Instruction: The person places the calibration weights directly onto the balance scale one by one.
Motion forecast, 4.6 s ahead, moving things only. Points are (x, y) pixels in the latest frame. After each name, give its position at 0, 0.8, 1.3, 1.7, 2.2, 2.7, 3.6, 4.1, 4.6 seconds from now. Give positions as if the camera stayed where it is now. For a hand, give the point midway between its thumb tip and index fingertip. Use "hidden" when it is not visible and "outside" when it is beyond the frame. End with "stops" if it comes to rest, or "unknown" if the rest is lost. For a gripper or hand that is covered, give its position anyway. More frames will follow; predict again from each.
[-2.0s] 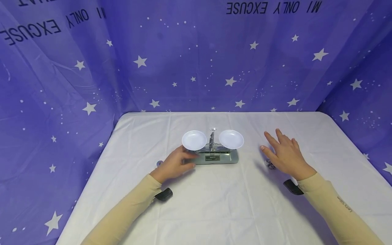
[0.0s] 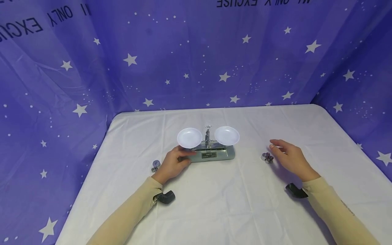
medium steel calibration weight: (271, 159) (271, 159) (270, 158) (270, 158) (271, 159) (273, 151) (231, 131) (221, 132) (219, 133)
right hand: (271, 143) (273, 155) (271, 158) (271, 158) (273, 156) (274, 148) (232, 128) (221, 130) (219, 133)

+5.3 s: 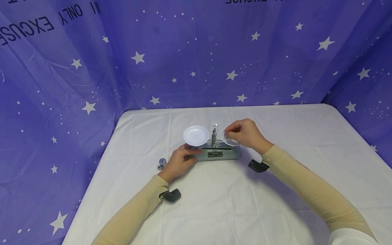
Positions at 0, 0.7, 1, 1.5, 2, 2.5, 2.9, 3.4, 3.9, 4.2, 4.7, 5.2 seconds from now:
medium steel calibration weight: (276, 155) (276, 155) (276, 155) (276, 155) (276, 155) (276, 155) (276, 155) (276, 155) (276, 155) (276, 155) (277, 152) (278, 146)
right hand: (226, 134) (228, 133) (234, 130) (268, 130) (287, 143) (284, 150) (280, 153) (277, 154) (277, 155) (277, 155) (279, 150) (281, 144)

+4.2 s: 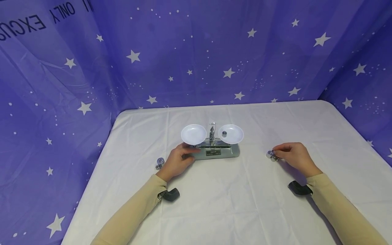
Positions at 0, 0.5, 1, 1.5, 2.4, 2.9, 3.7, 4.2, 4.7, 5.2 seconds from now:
medium steel calibration weight: (273, 152) (274, 149) (275, 143) (270, 135) (246, 124) (234, 126) (227, 128) stops
right hand: (274, 152) (276, 148) (278, 141) (271, 133) (246, 122) (234, 123) (227, 126) stops

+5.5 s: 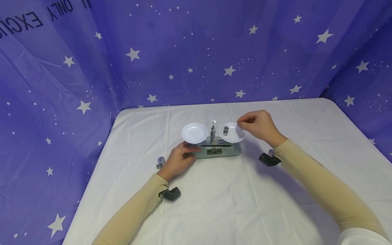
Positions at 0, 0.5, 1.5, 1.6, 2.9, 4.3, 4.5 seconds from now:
small steel calibration weight: (278, 158) (278, 158) (278, 158) (278, 158) (278, 156) (275, 142) (274, 141)
right hand: (239, 124) (275, 134) (284, 154) (284, 155) (278, 156) (277, 141) (276, 139)

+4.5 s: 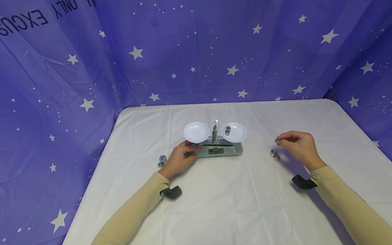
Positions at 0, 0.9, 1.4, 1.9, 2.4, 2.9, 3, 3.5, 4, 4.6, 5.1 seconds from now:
small steel calibration weight: (276, 142) (253, 129) (238, 128) (232, 130) stops
right hand: (278, 140) (254, 128) (239, 129) (233, 130) (232, 130) (232, 130) (232, 130) (239, 127) (269, 131) (281, 143) (277, 148)

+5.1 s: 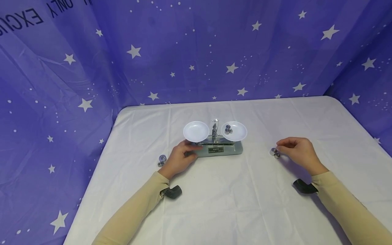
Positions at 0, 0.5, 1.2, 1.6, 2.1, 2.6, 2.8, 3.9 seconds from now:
large steel calibration weight: (273, 151) (273, 151) (273, 151) (272, 151) (270, 149) (271, 141) (270, 137) (237, 127)
right hand: (277, 146) (276, 148) (274, 150) (274, 150) (273, 145) (273, 138) (271, 135) (238, 123)

